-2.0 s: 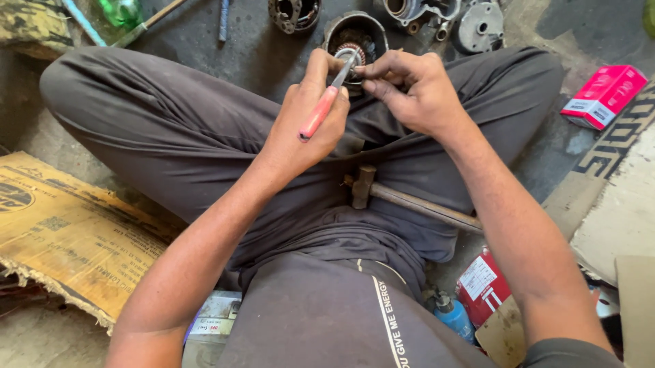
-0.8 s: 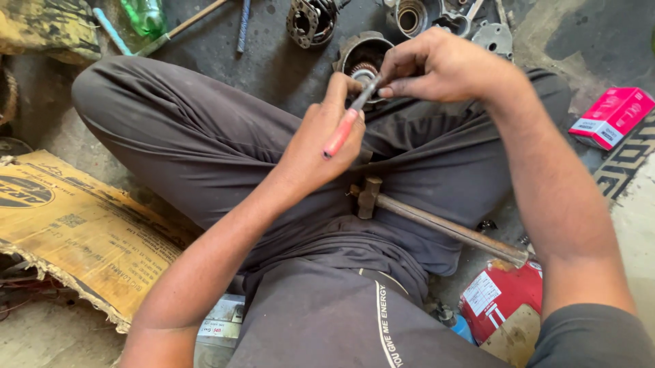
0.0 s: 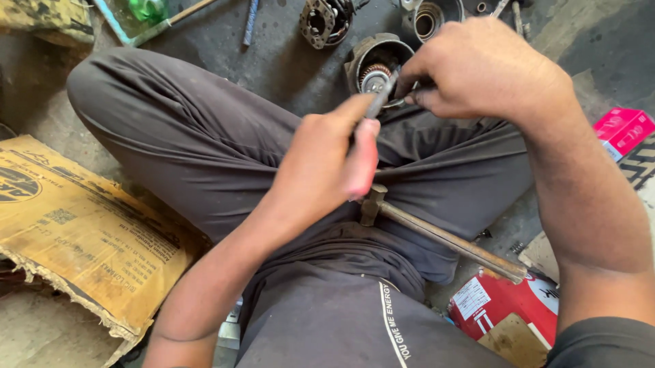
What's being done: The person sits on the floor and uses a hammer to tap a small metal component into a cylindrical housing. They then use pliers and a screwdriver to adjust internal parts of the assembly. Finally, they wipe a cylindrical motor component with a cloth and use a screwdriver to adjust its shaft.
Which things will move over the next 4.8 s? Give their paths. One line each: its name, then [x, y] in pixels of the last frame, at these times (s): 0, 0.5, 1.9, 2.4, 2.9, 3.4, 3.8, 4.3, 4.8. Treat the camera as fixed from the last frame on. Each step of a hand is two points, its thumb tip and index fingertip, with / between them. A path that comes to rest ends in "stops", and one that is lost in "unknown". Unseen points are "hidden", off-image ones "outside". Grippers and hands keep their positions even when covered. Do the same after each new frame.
red-handled pliers: [368, 133] [343, 121] [342, 117] [350, 113] [348, 111] [348, 112] [345, 114] [342, 112] [365, 127]
metal starter drive gear: [376, 85] [379, 94] [393, 103] [395, 103] [394, 105] [398, 106] [398, 107] [391, 103] hidden
left hand: [368, 122]/[376, 103] [396, 116]/[372, 84] [395, 120]/[393, 92] [398, 119]/[398, 92] [398, 118]/[396, 90] [400, 121]/[399, 91] [398, 122]/[391, 97] [397, 121]/[391, 94] [390, 116]/[398, 94]
right hand: [423, 100]/[411, 87] [421, 98]/[416, 82] [414, 112]/[406, 99] [420, 109]/[412, 98] [417, 112]/[412, 100] [420, 108]/[418, 101] [422, 108]/[422, 98] [416, 100]/[419, 98] [474, 50]/[484, 45]

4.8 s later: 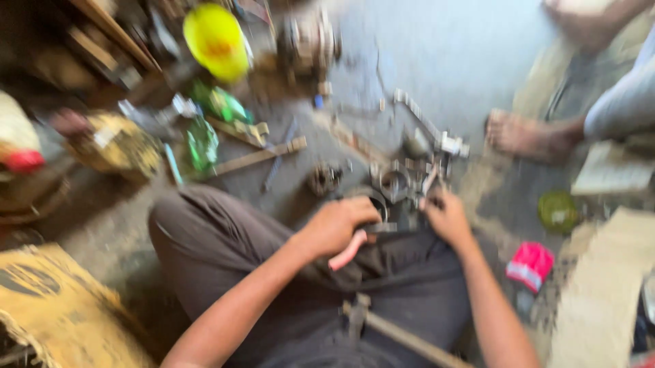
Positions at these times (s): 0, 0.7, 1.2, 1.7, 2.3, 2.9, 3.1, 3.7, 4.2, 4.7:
red-handled pliers: [353, 245] [367, 224] [358, 230] [447, 255] [423, 273] [440, 270] [419, 272] [396, 250] stops
left hand: [370, 238]/[375, 224] [368, 220]/[379, 215] [355, 219]/[368, 194] [371, 230]/[389, 199] [373, 242]/[380, 222] [374, 243]/[380, 223] [374, 242]/[380, 223] [374, 245]/[381, 227] stops
right hand: [420, 201]/[426, 198] [413, 196]/[418, 191] [428, 201]/[436, 185] [442, 289]/[439, 281] [415, 285]/[424, 281] [418, 296]/[423, 274] [420, 285]/[415, 267] [409, 273]/[406, 252] [407, 269]/[405, 252] [405, 268]/[404, 253]

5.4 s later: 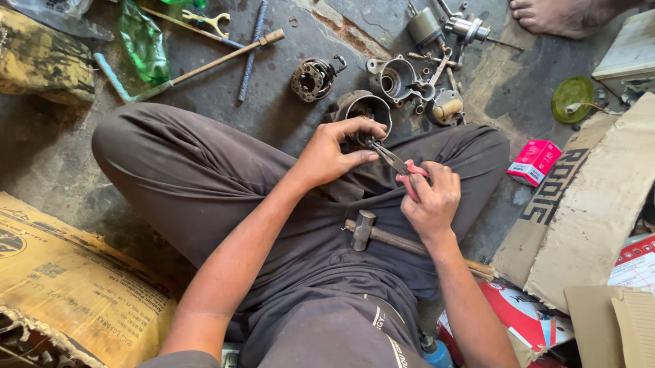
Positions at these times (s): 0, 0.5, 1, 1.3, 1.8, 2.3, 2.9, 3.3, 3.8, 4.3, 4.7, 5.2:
red-handled pliers: [399, 167] [433, 76] [421, 36] [483, 73] [473, 79] stops
metal starter drive gear: [367, 140] [375, 140] [374, 143] [386, 143] [403, 129] [402, 34] outside outside outside stops
motor armature with shaft: [360, 122] [360, 122] [360, 122] [360, 122] [360, 122] [360, 122] [360, 122] [360, 122] [360, 122] [361, 128] [384, 111] [332, 39]
left hand: [375, 158]/[381, 134] [377, 155]/[381, 125] [369, 154]/[381, 127] [385, 156]/[398, 125] [395, 139]/[426, 101] [396, 53]/outside outside outside outside [317, 6]/outside [367, 121]/[386, 49] [350, 63]/[343, 27]
right hand: [410, 184]/[410, 173] [436, 91]/[435, 81] [423, 52]/[425, 38] [472, 98]/[474, 72] [461, 90]/[474, 77] [433, 2]/[409, 4] outside outside [383, 97]/[411, 104] [377, 146]/[393, 152] [425, 103]/[443, 101] [384, 128]/[367, 115]

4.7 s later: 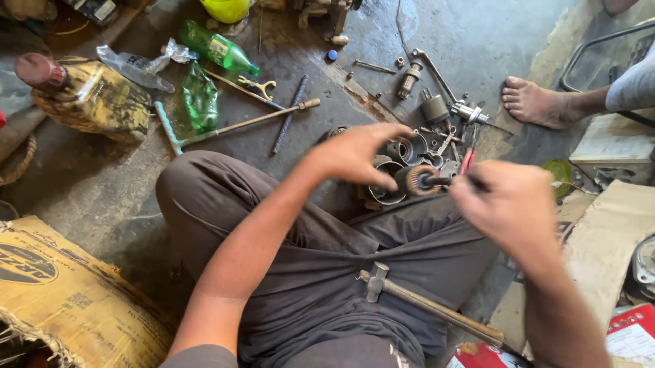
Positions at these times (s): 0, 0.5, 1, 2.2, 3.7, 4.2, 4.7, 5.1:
motor armature with shaft: [418, 181] [376, 119] [384, 137] [391, 162] [375, 153] [380, 165] [372, 147] [361, 159]
pale blue cleaning rag: hidden hidden hidden [405, 290] [444, 244] [401, 174] [398, 170] [373, 207]
left hand: [395, 185]/[416, 130] [389, 139]/[385, 111] [382, 150]/[375, 122] [374, 165]/[393, 140] [366, 131]/[384, 128] [372, 146]/[393, 141] [385, 127]/[383, 118] [369, 136]/[373, 128]
right hand: [452, 178]/[465, 178] [402, 190]/[387, 177] [385, 196]/[376, 185] [411, 325]/[426, 298] [462, 251]/[464, 230] [380, 189]/[401, 181] [380, 179]/[391, 173] [380, 194]/[367, 205]

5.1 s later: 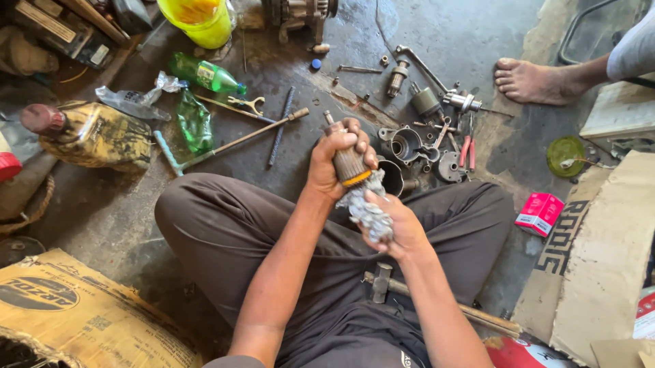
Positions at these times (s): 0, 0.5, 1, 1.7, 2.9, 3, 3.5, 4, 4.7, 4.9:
motor armature with shaft: [349, 162] [338, 152] [320, 150] [323, 154] [300, 148] [299, 151] [296, 160] [266, 154] [247, 158] [258, 157]
pale blue cleaning rag: [367, 208] [386, 155] [366, 242] [329, 172] [375, 264] [387, 229] [345, 229] [444, 264] [436, 257] [436, 257]
left hand: [351, 139]/[356, 130] [333, 125]/[332, 121] [311, 122]/[315, 117] [322, 133]/[323, 127] [291, 129]/[296, 121] [291, 127]/[295, 120] [283, 132]/[283, 122] [244, 130]/[254, 125] [224, 135]/[233, 127] [238, 133]/[239, 128]
right hand: [373, 194]/[362, 206] [385, 197]/[393, 173] [375, 220]/[363, 228] [336, 187]/[341, 173] [378, 225]/[385, 215] [392, 217]/[401, 202] [346, 224]/[352, 229] [435, 255]/[437, 246] [448, 150]/[446, 140] [436, 145]/[429, 136]

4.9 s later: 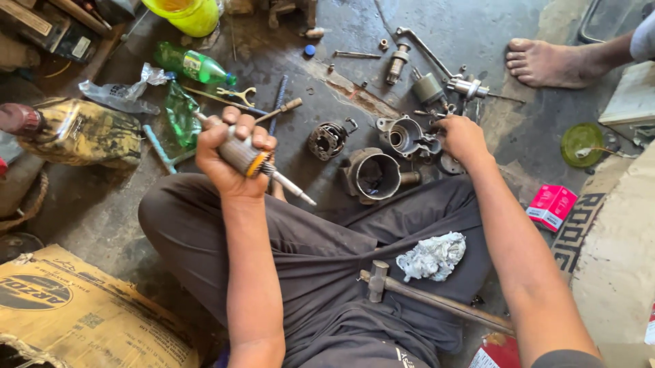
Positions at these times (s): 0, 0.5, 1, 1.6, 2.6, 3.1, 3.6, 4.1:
motor armature with shaft: [243, 154] [295, 151] [308, 155] [345, 172] [360, 173] [361, 176] [353, 173] [362, 173]
wooden-handled screwdriver: [409, 178] [409, 178] [409, 178] hidden [407, 236] [393, 234] [426, 240] [416, 246]
left hand: [220, 130]/[221, 123] [285, 122]/[294, 119] [301, 124]/[311, 124] [350, 150]/[353, 144] [366, 155]/[371, 151] [367, 156]/[371, 151] [357, 152]/[366, 151] [355, 141]/[373, 149]
right hand: [440, 135]/[432, 125] [438, 142]/[436, 127] [444, 149]/[447, 129] [456, 171]/[447, 174] [385, 222]/[398, 223] [378, 221]/[387, 220] [399, 224]/[413, 226] [396, 230]/[412, 234]

